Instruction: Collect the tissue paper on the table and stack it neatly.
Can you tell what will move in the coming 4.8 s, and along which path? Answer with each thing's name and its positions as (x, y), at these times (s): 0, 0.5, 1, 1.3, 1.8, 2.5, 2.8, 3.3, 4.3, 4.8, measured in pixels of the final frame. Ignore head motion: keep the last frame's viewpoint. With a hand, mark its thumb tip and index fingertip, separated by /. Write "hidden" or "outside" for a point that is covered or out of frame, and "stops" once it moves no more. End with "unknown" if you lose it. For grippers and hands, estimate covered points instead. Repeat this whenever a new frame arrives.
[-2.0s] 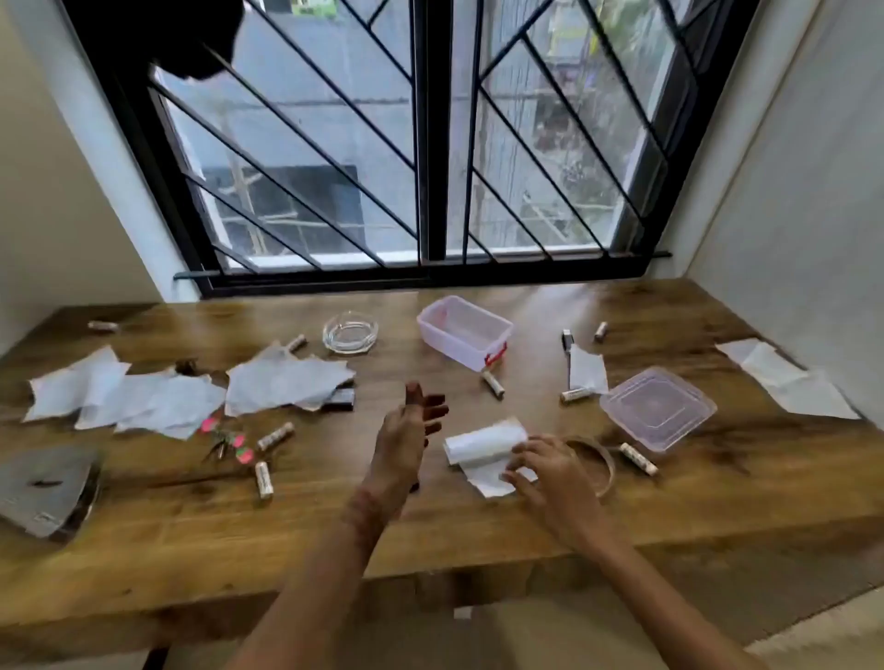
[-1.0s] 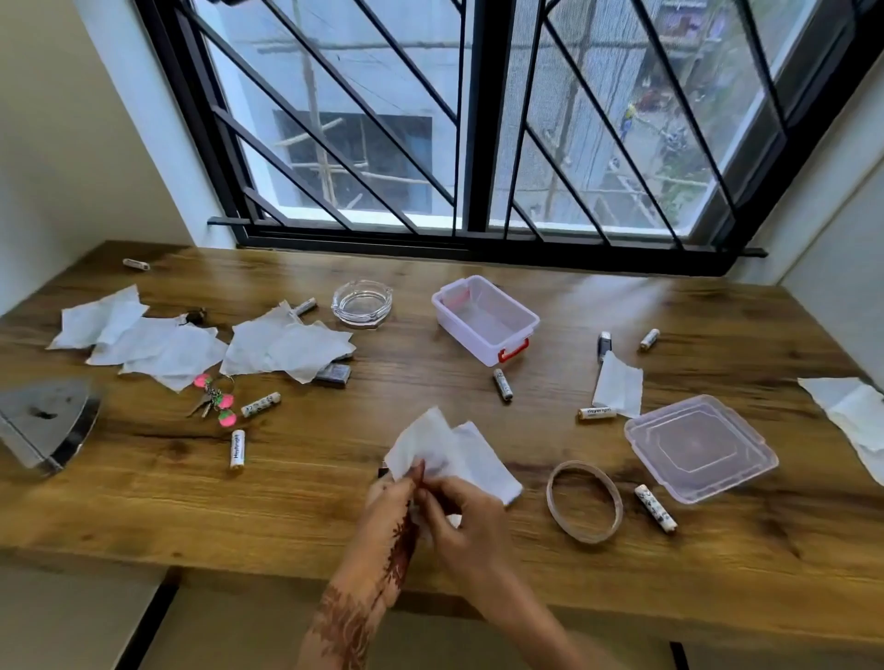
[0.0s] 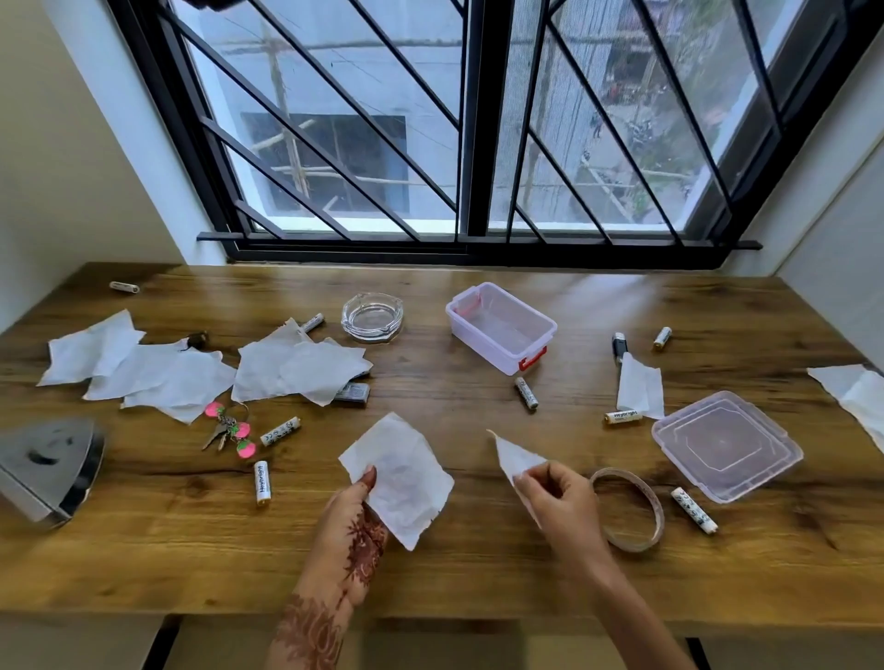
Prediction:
white tissue paper stack: (399, 475) (396, 453) (375, 457) (327, 436) (283, 433) (239, 407) (226, 390) (199, 358) (206, 387) (195, 382)
white tissue sheet: (517, 467) (426, 478) hidden hidden hidden hidden hidden hidden hidden hidden
white tissue sheet: (326, 370) (326, 370) (326, 370) (326, 370) (326, 370) (324, 363) (309, 345) (220, 347) hidden hidden
left hand: (384, 464)/(402, 471) (400, 462)/(420, 466) (373, 431)/(408, 441) (335, 445)/(339, 462) (261, 429)/(275, 434) (225, 412)/(242, 413) (217, 393)/(235, 399) (188, 362)/(239, 383) (198, 382)/(196, 375) (200, 386)/(192, 388)
right hand: (513, 471)/(512, 480) (423, 442)/(424, 457) (388, 417)/(380, 432) (352, 413)/(334, 430) (378, 390)/(355, 376) (348, 344)/(346, 351) (326, 334)/(322, 344) (204, 335)/(204, 369) (350, 377)/(338, 369) (290, 327)/(293, 338)

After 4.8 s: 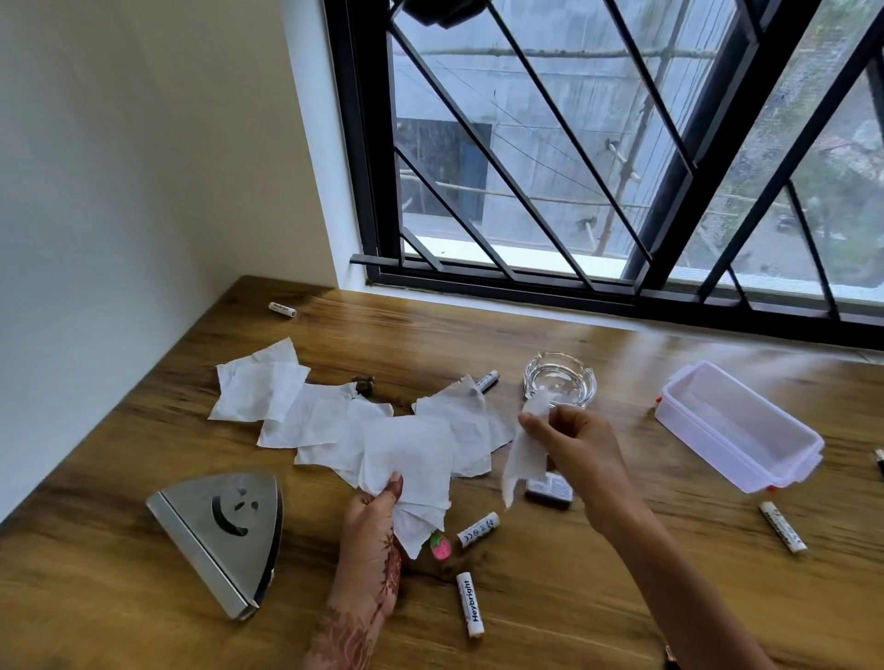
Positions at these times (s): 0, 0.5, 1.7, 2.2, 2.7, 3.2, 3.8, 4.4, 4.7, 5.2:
white tissue paper stack: (407, 470) (413, 485) (374, 471) (388, 476) (383, 471) (366, 471) (362, 482) (248, 491) (243, 490) (240, 475)
white tissue sheet: (526, 449) (426, 505) hidden hidden hidden hidden hidden hidden hidden hidden
white tissue sheet: (457, 427) (457, 427) (443, 445) (403, 475) hidden hidden hidden hidden hidden hidden
white tissue sheet: (477, 407) (477, 407) (477, 407) (477, 407) (477, 407) (458, 450) (379, 480) hidden hidden hidden
white tissue sheet: (343, 435) (343, 435) (343, 435) (343, 435) (343, 435) (343, 435) (343, 435) (343, 435) (362, 434) (373, 447)
left hand: (406, 470)/(399, 473) (423, 457)/(431, 456) (359, 465)/(367, 458) (385, 464)/(388, 468) (365, 468)/(370, 460) (348, 460)/(357, 452) (355, 458)/(369, 453) (220, 492)/(231, 479) (215, 489)/(228, 483) (214, 471)/(235, 468)
right hand: (519, 416)/(523, 431) (426, 408)/(409, 448) (441, 431)/(440, 446) (418, 422)/(398, 440) (486, 456)/(477, 458) (457, 430)/(454, 439) (382, 420)/(362, 438) (382, 457)/(374, 439) (376, 457)/(372, 453) (351, 423)/(349, 430)

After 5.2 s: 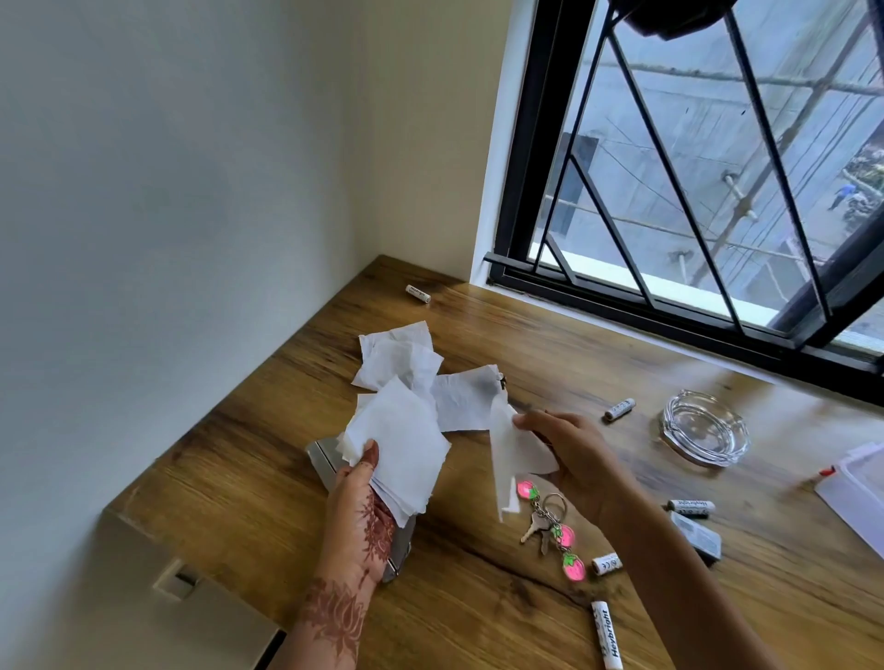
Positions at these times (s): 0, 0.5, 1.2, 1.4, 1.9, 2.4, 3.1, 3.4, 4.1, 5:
white tissue paper stack: (398, 446) (409, 435) (383, 427) (377, 423) (386, 425) (356, 428) (345, 422) (347, 425) (347, 418) (353, 422)
white tissue sheet: (514, 449) (415, 431) hidden hidden hidden hidden hidden hidden hidden hidden
white tissue sheet: (466, 398) (466, 398) (466, 398) (463, 392) (420, 422) hidden hidden hidden hidden hidden
white tissue sheet: (412, 365) (412, 365) (412, 365) (412, 365) (412, 365) (412, 365) (410, 367) (418, 360) (373, 416) hidden
white tissue sheet: (388, 352) (388, 352) (388, 352) (388, 352) (388, 352) (388, 352) (388, 352) (388, 352) (388, 352) (422, 345)
left hand: (381, 437)/(389, 438) (417, 432)/(422, 424) (377, 428)/(372, 425) (374, 425)/(364, 419) (376, 419)/(378, 418) (345, 424)/(347, 418) (328, 420)/(331, 414) (330, 419)/(340, 421) (337, 412)/(353, 408) (338, 416)/(338, 412)
right hand: (512, 422)/(506, 429) (443, 394)/(416, 417) (497, 405)/(501, 410) (498, 398)/(500, 404) (434, 389)/(436, 391) (409, 358)/(404, 369) (434, 361)/(436, 361) (435, 337)/(438, 334) (354, 423)/(352, 414) (444, 353)/(443, 356)

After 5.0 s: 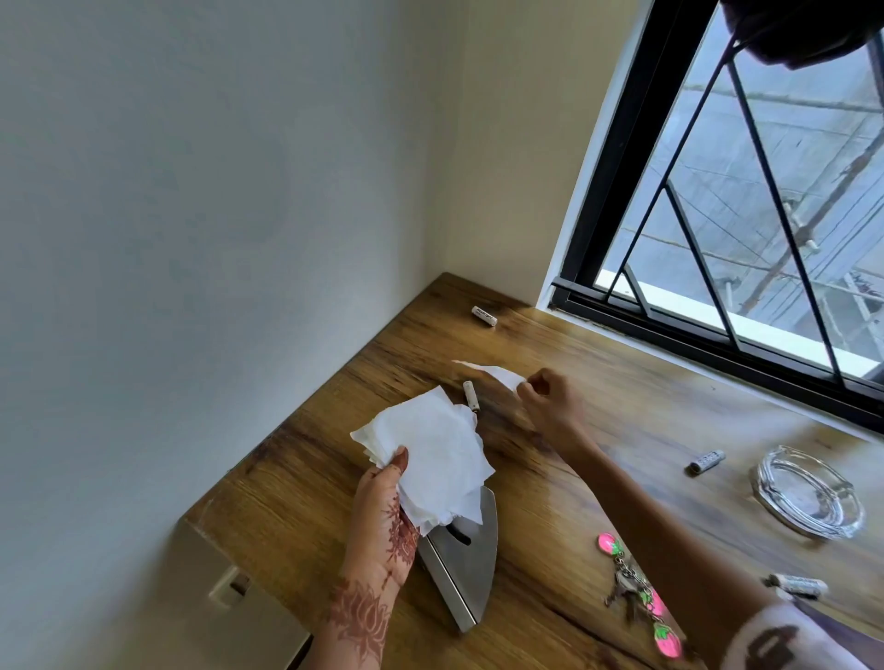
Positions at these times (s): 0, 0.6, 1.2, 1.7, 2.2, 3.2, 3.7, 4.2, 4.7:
white tissue paper stack: (431, 453) (459, 457) (716, 586) outside outside outside outside outside outside
white tissue sheet: (497, 374) (481, 449) hidden hidden hidden hidden hidden hidden hidden
left hand: (418, 447)/(413, 440) (454, 446)/(472, 445) (713, 584)/(730, 581) outside outside outside outside outside outside
right hand: (520, 385)/(518, 388) (478, 449)/(480, 461) (800, 648)/(757, 586) outside outside outside outside outside outside

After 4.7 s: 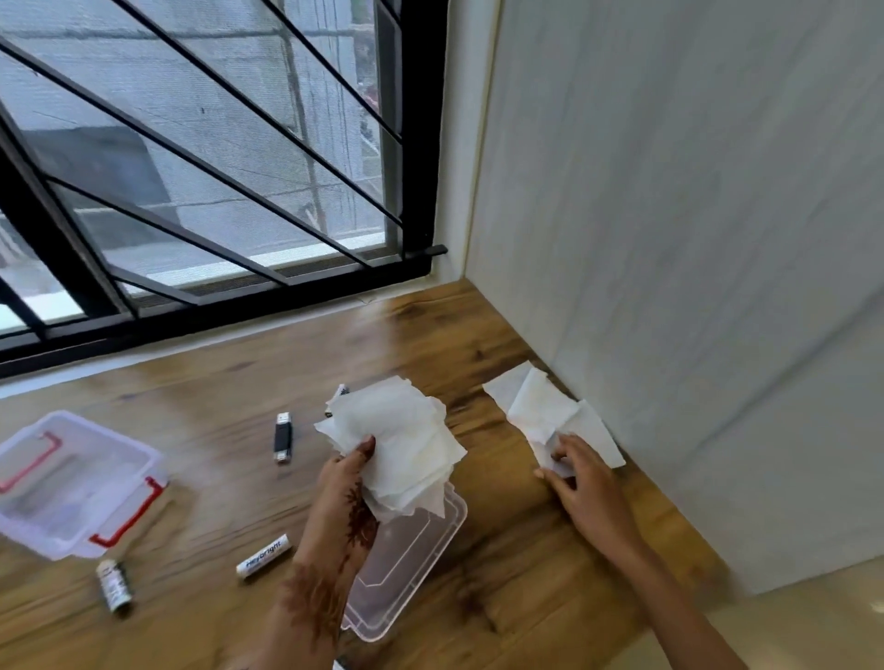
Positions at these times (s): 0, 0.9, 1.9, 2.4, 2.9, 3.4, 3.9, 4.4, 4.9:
white tissue paper stack: (396, 442) (404, 436) (414, 448) (401, 452) (356, 449) (330, 463) (174, 599) outside hidden
white tissue sheet: (586, 442) (418, 470) hidden hidden hidden hidden hidden hidden hidden
white tissue sheet: (532, 399) (532, 399) (532, 399) (498, 365) (363, 433) hidden hidden hidden hidden
left hand: (380, 435)/(392, 427) (402, 429)/(430, 418) (402, 445)/(409, 434) (390, 449)/(397, 437) (332, 445)/(370, 433) (326, 467)/(338, 453) (141, 610)/(150, 586) outside unknown
right hand: (535, 469)/(546, 447) (431, 389)/(409, 401) (564, 434)/(559, 428) (501, 376)/(500, 377) (386, 490)/(371, 456) (352, 501)/(337, 474) (215, 561)/(201, 550) outside unknown

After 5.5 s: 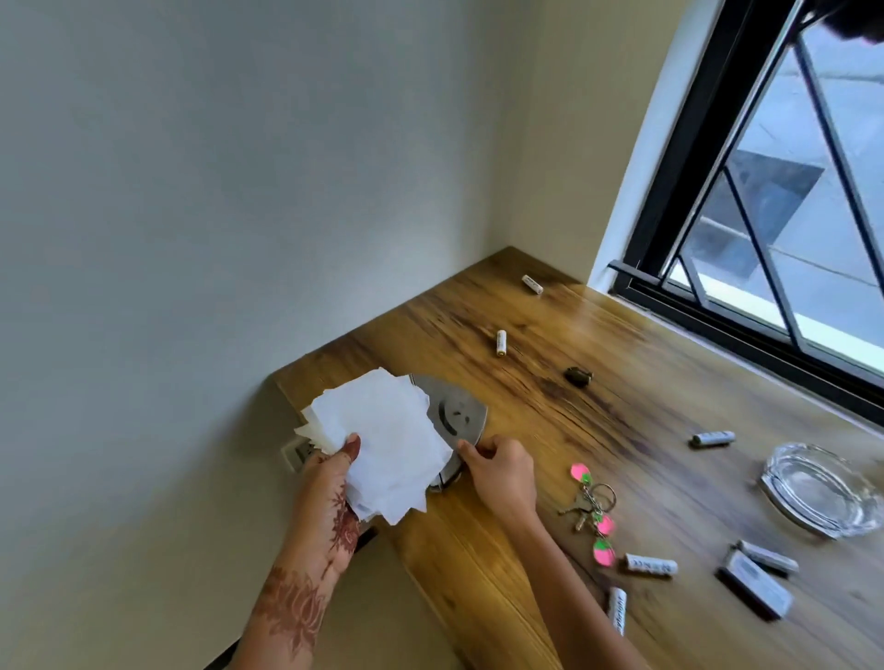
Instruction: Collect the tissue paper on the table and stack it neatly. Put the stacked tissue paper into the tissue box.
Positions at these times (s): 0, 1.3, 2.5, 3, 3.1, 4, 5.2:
white tissue paper stack: (378, 442) (428, 347) (553, 319) (534, 334) (529, 338) (516, 382) (532, 394)
fan-shaped steel tissue holder: (453, 419) (519, 385) (490, 391) (490, 391) (490, 391) (490, 391) (486, 365)
left hand: (363, 435)/(362, 428) (419, 338)/(425, 331) (527, 305)/(556, 277) (543, 307)/(570, 306) (531, 317)/(559, 318) (524, 345)/(547, 347) (486, 426)/(526, 409)
right hand: (460, 437)/(472, 465) (493, 414)/(511, 411) (557, 326)/(571, 322) (524, 377)/(537, 358) (512, 387)/(524, 367) (499, 417)/(509, 411) (499, 428)/(528, 404)

